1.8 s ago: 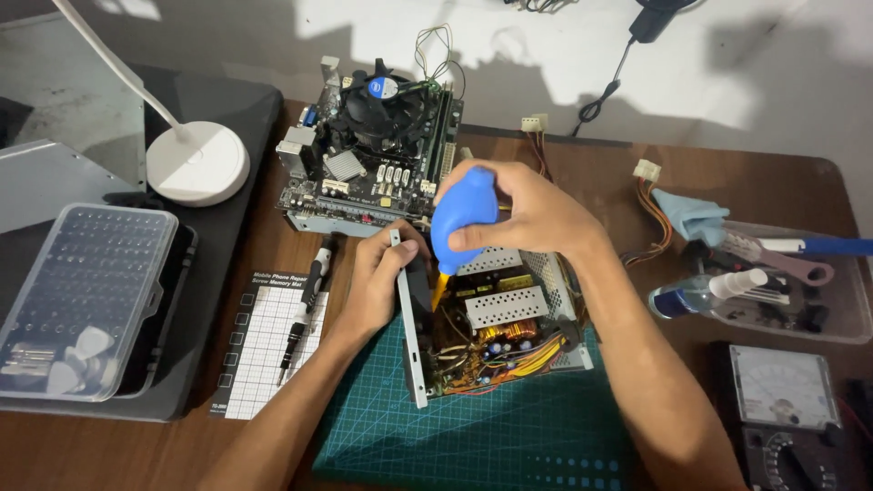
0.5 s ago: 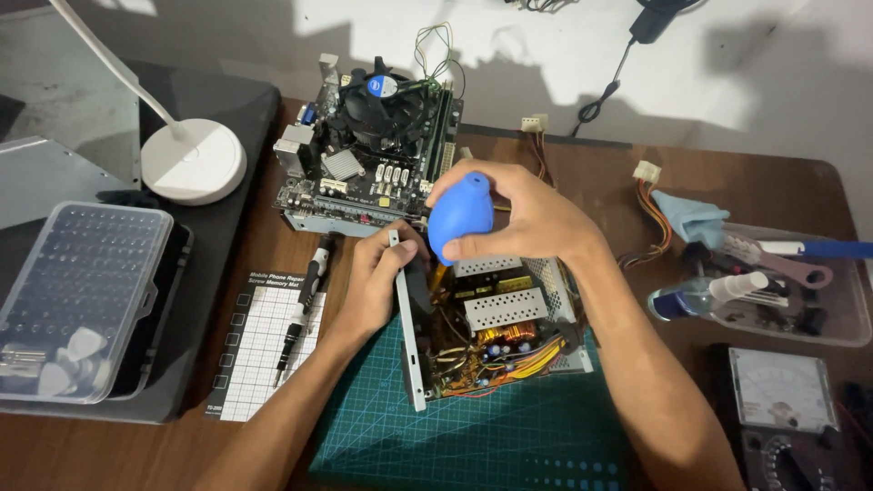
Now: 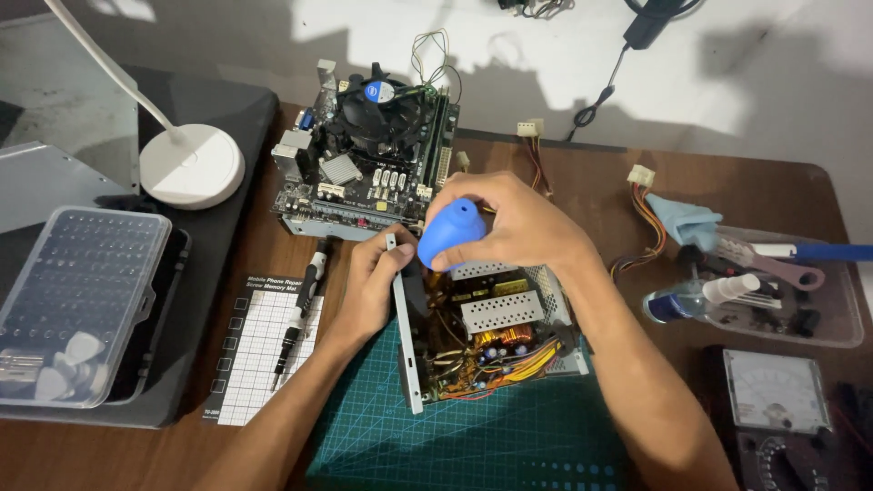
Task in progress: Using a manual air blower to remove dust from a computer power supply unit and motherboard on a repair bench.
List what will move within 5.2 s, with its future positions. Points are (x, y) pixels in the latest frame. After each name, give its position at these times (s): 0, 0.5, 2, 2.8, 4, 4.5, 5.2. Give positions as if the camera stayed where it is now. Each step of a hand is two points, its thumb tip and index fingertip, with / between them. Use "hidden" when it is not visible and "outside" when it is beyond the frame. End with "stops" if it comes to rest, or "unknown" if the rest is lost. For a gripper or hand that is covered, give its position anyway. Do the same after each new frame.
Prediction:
blue rubber air blower: (452, 236) (455, 238) (451, 262) (446, 257) (449, 261) stops
left hand: (410, 245)/(422, 265) (411, 245)/(423, 264) (411, 243)/(425, 260) (407, 242)/(421, 209) (405, 248)/(418, 214) (408, 248)/(421, 215) (411, 251)/(424, 219)
right hand: (432, 273)/(423, 218) (431, 275)/(433, 233) (432, 285)/(429, 255) (434, 296)/(425, 249) (432, 277)/(429, 253) (433, 287)/(436, 257) (431, 284)/(433, 256)

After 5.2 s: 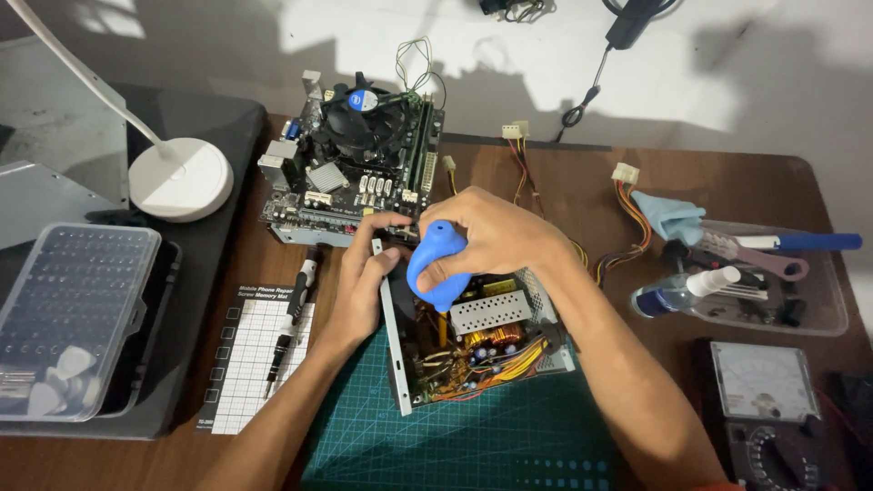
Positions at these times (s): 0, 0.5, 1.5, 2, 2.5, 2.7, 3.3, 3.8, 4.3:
right hand: (418, 287)/(420, 259) (421, 300)/(409, 258) (410, 284)/(412, 255) (423, 310)/(418, 256) (417, 300)/(424, 255) (417, 289)/(429, 259) (415, 302)/(407, 251) (418, 294)/(413, 254) (421, 287)/(417, 250)

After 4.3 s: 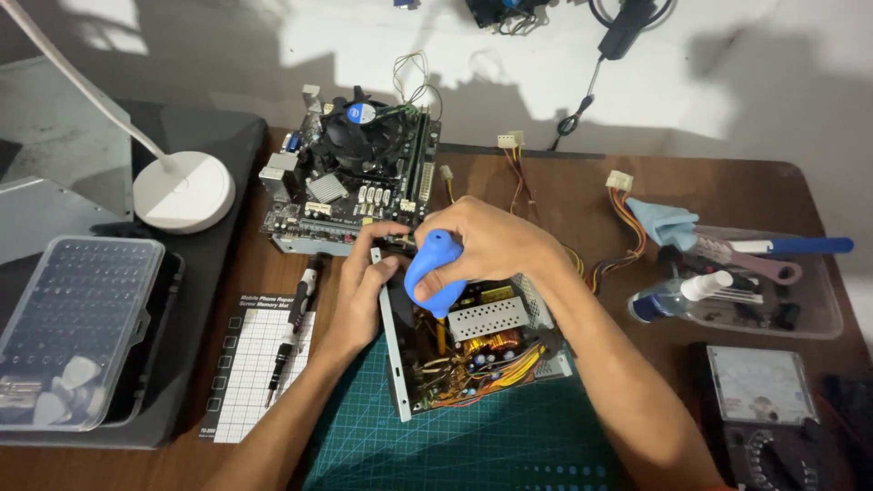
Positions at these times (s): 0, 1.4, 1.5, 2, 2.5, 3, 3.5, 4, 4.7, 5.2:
right hand: (419, 297)/(415, 261) (415, 296)/(413, 265) (417, 296)/(411, 265) (418, 293)/(410, 263) (414, 297)/(417, 264) (418, 319)/(408, 260) (413, 301)/(408, 254) (419, 299)/(410, 261) (416, 304)/(421, 267) (421, 296)/(426, 268)

